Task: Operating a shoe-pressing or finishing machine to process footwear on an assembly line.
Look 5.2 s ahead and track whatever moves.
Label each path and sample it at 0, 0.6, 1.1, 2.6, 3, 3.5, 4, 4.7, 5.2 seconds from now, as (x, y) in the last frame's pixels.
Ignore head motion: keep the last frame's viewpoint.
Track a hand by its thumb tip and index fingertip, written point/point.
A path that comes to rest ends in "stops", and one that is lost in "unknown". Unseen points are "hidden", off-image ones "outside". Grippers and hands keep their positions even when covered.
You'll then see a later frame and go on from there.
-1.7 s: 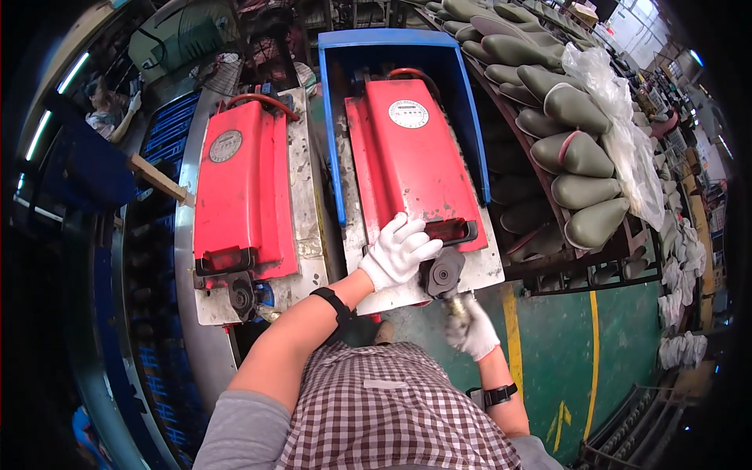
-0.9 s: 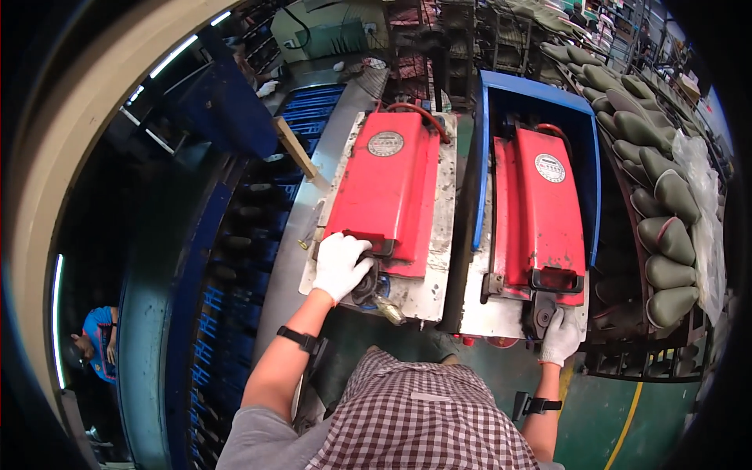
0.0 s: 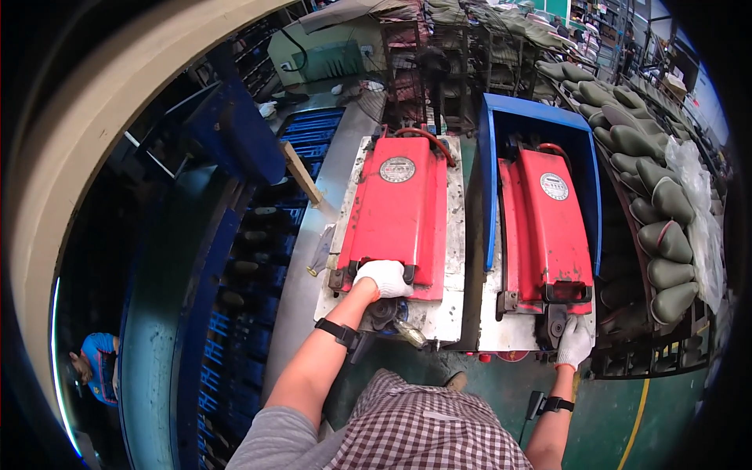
red press lid with grey dial label: (396, 217) (396, 216) (396, 217) (396, 216) (394, 216) (393, 219) (382, 214) (354, 154) (354, 154)
metal latch with brass-colored handle: (395, 322) (395, 322) (395, 322) (395, 322) (395, 322) (387, 323) (374, 321) stops
black shoe on a last: hidden hidden hidden hidden hidden hidden hidden (389, 216) (291, 301)
left hand: (412, 293)/(395, 282) (409, 292)/(398, 283) (411, 293)/(398, 283) (413, 294)/(396, 283) (417, 294)/(396, 283) (420, 296)/(400, 284) (411, 277)/(399, 269) (336, 267)/(327, 231) (281, 305)/(306, 293)
right hand: (574, 317)/(576, 319) (576, 318)/(579, 318) (576, 317)/(578, 319) (575, 316)/(577, 318) (540, 308)/(540, 303) (385, 341)/(389, 351) (383, 340)/(388, 346) (389, 246)/(413, 216) (338, 326)/(336, 293)

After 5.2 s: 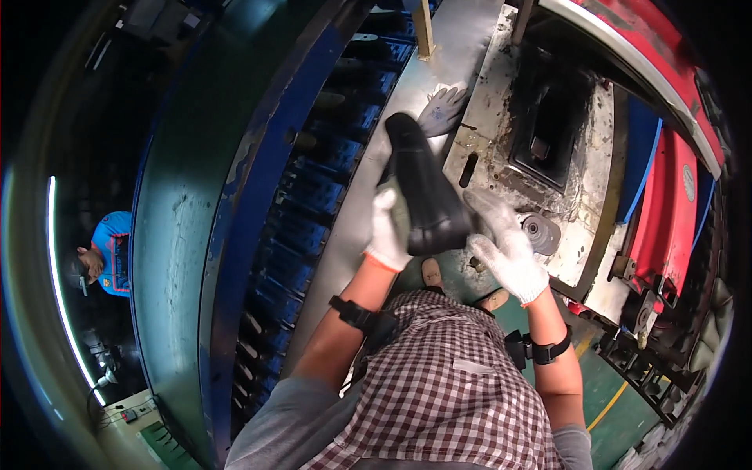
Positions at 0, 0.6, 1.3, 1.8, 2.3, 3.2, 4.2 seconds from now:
red press lid with grey dial label: (646, 59) (646, 59) (646, 59) (646, 59) (646, 59) (646, 59) (580, 114)
black shoe on a last: (425, 188) (304, 189) (297, 182) (297, 182) (297, 182) hidden hidden
black shoe on a last: hidden hidden hidden (271, 226) (291, 243) (554, 107) hidden
left hand: (388, 184)/(419, 170) (282, 171)/(287, 176) (345, 243)/(324, 233) (244, 225)/(258, 224) (270, 240)/(286, 231) (494, 19)/outside (575, 191)/(563, 179)
right hand: (473, 236)/(480, 187) (522, 212)/(524, 204) (524, 209)/(527, 206) (528, 213)/(531, 213) (521, 215)/(523, 212) (534, 115)/(565, 102) (483, 285)/(476, 267)

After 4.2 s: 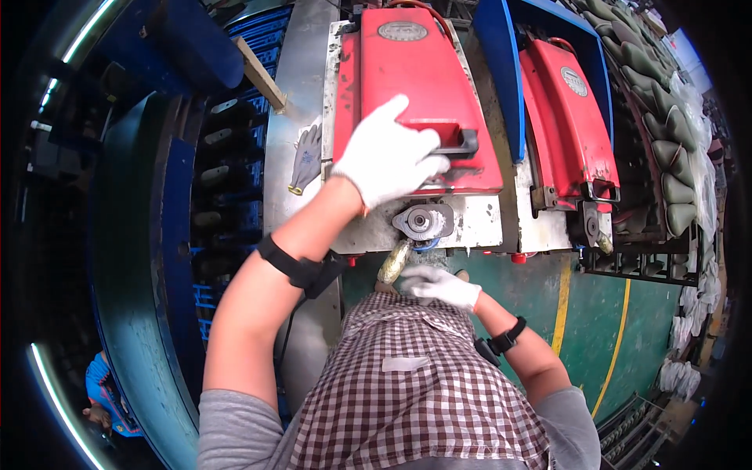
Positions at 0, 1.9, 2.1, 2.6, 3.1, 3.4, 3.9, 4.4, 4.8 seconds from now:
red press lid with grey dial label: (411, 94) (408, 107) (408, 107) (408, 107) (408, 107) (408, 107) (408, 107) (408, 107) (409, 117)
red press lid with white dial label: (570, 123) (574, 101) (602, 64) (578, 43) stops
metal latch with brass-colored handle: (414, 233) (414, 233) (414, 233) (414, 233) (425, 209) (432, 211) (438, 213) (435, 214) (433, 209)
black shoe on a last: hidden hidden (574, 149) (569, 165) (302, 295) (250, 301) (234, 291) (224, 249) (224, 249)
left hand: (436, 168)/(423, 162) (618, 171)/(625, 159) (648, 115)/(649, 97) (542, 202)/(501, 160) (291, 304)/(293, 287) (237, 293)/(242, 293) (213, 290)/(218, 295) (297, 276)/(277, 264) (409, 191)/(419, 153)
right hand: (411, 289)/(402, 275) (560, 164)/(567, 145) (558, 149)/(573, 126) (577, 197)/(552, 175) (434, 261)/(417, 231) (440, 253)/(425, 237) (447, 246)/(434, 227) (443, 226)/(446, 219) (440, 220)/(449, 218)

